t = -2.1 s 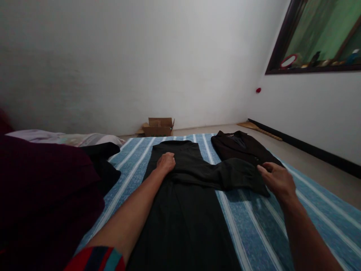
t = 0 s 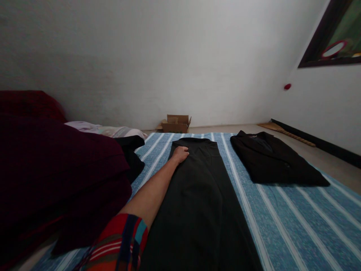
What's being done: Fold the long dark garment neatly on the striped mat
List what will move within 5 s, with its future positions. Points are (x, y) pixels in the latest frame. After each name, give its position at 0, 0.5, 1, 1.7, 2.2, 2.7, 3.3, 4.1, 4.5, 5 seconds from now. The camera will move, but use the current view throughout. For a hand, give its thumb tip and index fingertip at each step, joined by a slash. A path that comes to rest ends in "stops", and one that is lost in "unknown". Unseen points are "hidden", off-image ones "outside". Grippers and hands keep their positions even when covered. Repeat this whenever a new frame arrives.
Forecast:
dark green zip jacket: (200, 199) (198, 201) (199, 215) (197, 236) (199, 220) (198, 211) (199, 211) (198, 210) (196, 208) (196, 204)
left hand: (190, 154)/(191, 153) (182, 163)/(183, 162) (180, 190)/(174, 190) (173, 202)/(173, 193) (185, 174)/(183, 174) (193, 156)/(193, 152) (201, 177)/(209, 180) (195, 172)/(200, 172) (195, 174)/(200, 173) (190, 159)/(195, 157)

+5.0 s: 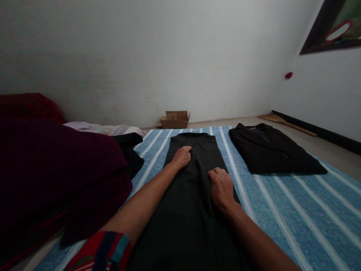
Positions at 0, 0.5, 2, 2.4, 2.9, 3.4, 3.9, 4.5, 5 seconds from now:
dark green zip jacket: (194, 196) (195, 198) outside hidden hidden hidden hidden hidden hidden
left hand: (188, 154)/(193, 152) (195, 154)/(192, 154) outside/(195, 228) outside/(186, 256) outside/(184, 264) outside/(179, 264) outside/(179, 265) unknown
right hand: (213, 178)/(209, 181) (215, 183)/(215, 182) (205, 192)/(209, 175) (190, 223)/(199, 193) outside/(186, 228) outside/(186, 236) outside/(187, 236) unknown

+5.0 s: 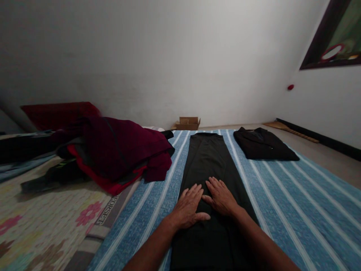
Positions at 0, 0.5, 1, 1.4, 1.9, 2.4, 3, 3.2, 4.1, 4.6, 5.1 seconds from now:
left hand: (210, 219)/(204, 190) (208, 216)/(204, 190) (204, 240)/(208, 220) (199, 253)/(208, 220) (184, 268)/(206, 234) outside/(212, 239) outside/(211, 237) outside/(210, 235) (178, 270)/(206, 228) (174, 264)/(204, 229) (168, 262)/(202, 233)
right hand: (203, 196)/(206, 183) (210, 192)/(210, 184) outside/(214, 230) (229, 269)/(213, 234) (240, 270)/(215, 239) (240, 269)/(219, 240) (247, 248)/(227, 225) (248, 246)/(228, 225) (254, 243)/(229, 224) (258, 252)/(234, 229) (269, 266)/(240, 235)

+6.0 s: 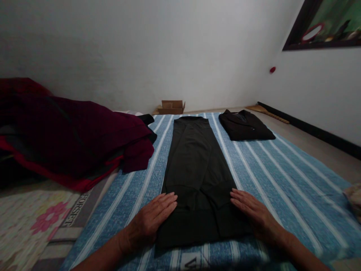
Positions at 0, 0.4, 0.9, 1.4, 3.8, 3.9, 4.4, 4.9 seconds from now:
dark green zip jacket: (197, 178) (198, 176) (197, 178) (196, 177) (195, 156) (195, 153) (195, 157) (196, 158)
left hand: (164, 219)/(178, 206) (166, 217)/(178, 206) (167, 210)/(179, 199) (172, 215)/(181, 200) (175, 129)/(176, 127) (174, 125)/(175, 122) (175, 133)/(175, 131) (175, 133)/(174, 131)
right hand: (245, 215)/(231, 201) (238, 217)/(227, 198) (234, 222)/(223, 198) (234, 218)/(222, 197) (207, 127)/(207, 126) (207, 123)/(208, 122) (204, 130)/(204, 130) (204, 128)/(206, 127)

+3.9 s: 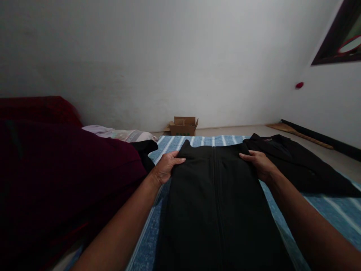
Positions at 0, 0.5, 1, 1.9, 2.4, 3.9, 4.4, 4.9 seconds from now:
dark green zip jacket: (218, 205) (216, 206) (217, 208) (218, 205) (216, 204) (221, 209) outside (279, 255)
left hand: (188, 162)/(189, 155) (188, 167)/(188, 164) (188, 167)/(187, 163) (211, 186)/(202, 172) (211, 186)/(202, 172) (199, 226)/(205, 223) unknown
right hand: (238, 157)/(238, 155) (230, 165)/(230, 164) (231, 162)/(233, 158) (227, 183)/(227, 173) (219, 208)/(220, 188) (243, 241)/(215, 214) outside outside

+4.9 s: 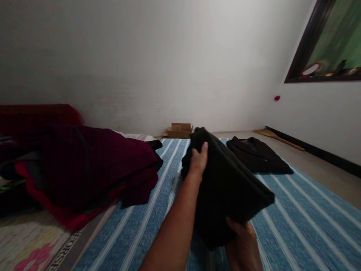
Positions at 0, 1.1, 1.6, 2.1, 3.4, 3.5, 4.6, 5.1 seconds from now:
dark green zip jacket: (225, 184) (234, 204) (225, 218) (224, 217) (225, 217) (226, 217) (221, 215) (218, 214)
right hand: (227, 216)/(229, 199) (246, 228)/(244, 224) unknown

